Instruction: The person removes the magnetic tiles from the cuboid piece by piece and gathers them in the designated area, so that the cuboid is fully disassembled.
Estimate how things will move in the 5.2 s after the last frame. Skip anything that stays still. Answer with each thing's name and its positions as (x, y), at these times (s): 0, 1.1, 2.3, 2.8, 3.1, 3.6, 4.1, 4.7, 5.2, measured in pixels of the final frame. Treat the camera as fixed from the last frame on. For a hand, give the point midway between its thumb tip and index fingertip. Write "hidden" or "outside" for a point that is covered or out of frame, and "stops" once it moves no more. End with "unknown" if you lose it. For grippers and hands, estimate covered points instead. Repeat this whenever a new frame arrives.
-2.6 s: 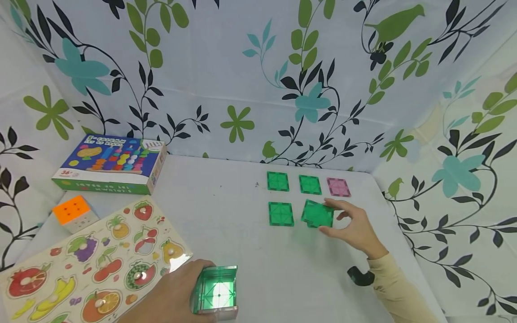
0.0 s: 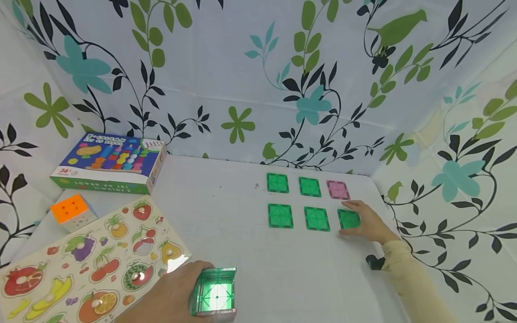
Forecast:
pink square magnetic tile: (216, 316) (212, 316) (218, 314) (260, 276) (283, 254) (285, 259) stops
left hand: (212, 291) (214, 292) (211, 276) stops
right hand: (335, 217) (216, 311) (222, 308) (265, 266) (285, 245) (282, 246) (278, 248) (277, 260) (276, 260)

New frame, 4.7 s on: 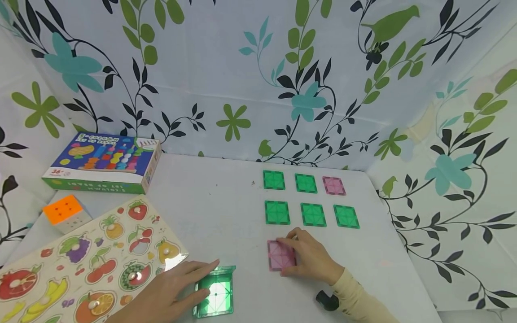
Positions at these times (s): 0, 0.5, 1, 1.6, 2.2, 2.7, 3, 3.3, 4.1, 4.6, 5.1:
green square magnetic tile: (221, 271) (221, 271) (221, 271) (216, 270) (215, 269) (222, 262) (225, 259) (227, 251) (296, 231) (323, 248) (323, 253)
right hand: (275, 256) (273, 256) (241, 264) (216, 271) (218, 264) (223, 251) (227, 249) (229, 245) (300, 223) (321, 234) (316, 242)

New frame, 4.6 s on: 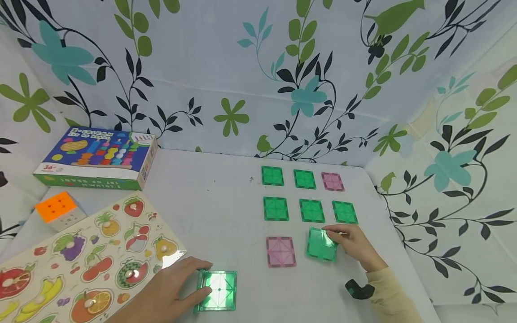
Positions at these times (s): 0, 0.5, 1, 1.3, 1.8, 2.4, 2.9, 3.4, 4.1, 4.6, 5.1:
green square magnetic tile: (219, 291) (219, 291) (219, 291) (219, 291) (219, 291) (219, 291) (219, 291) (216, 293) (223, 285) (264, 247) (322, 233)
left hand: (208, 276) (208, 276) (209, 276) (208, 276) (210, 277) (210, 288) stops
right hand: (320, 230) (314, 238) (311, 251) (311, 252) (311, 252) (287, 245) (221, 285) (205, 293) (214, 281) (254, 246) (312, 231)

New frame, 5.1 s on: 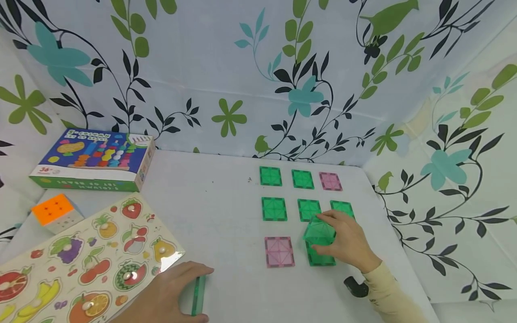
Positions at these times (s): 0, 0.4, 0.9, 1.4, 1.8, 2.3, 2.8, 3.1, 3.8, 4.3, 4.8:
green square magnetic tile: (320, 232) (353, 238) (355, 248) stops
green square magnetic tile: (198, 295) (199, 295) (198, 295) (198, 295) (198, 295) (199, 295) (201, 296) (201, 297) (208, 293) (209, 284) (231, 222)
left hand: (209, 292) (209, 291) (209, 291) (208, 289) (209, 291) (210, 292) (211, 293) (212, 293) (220, 288) (216, 280) (207, 266)
right hand: (310, 231) (342, 237) (345, 248) (346, 250) (347, 252) (347, 250) (291, 246) (246, 262) (203, 289) (206, 282) (230, 225)

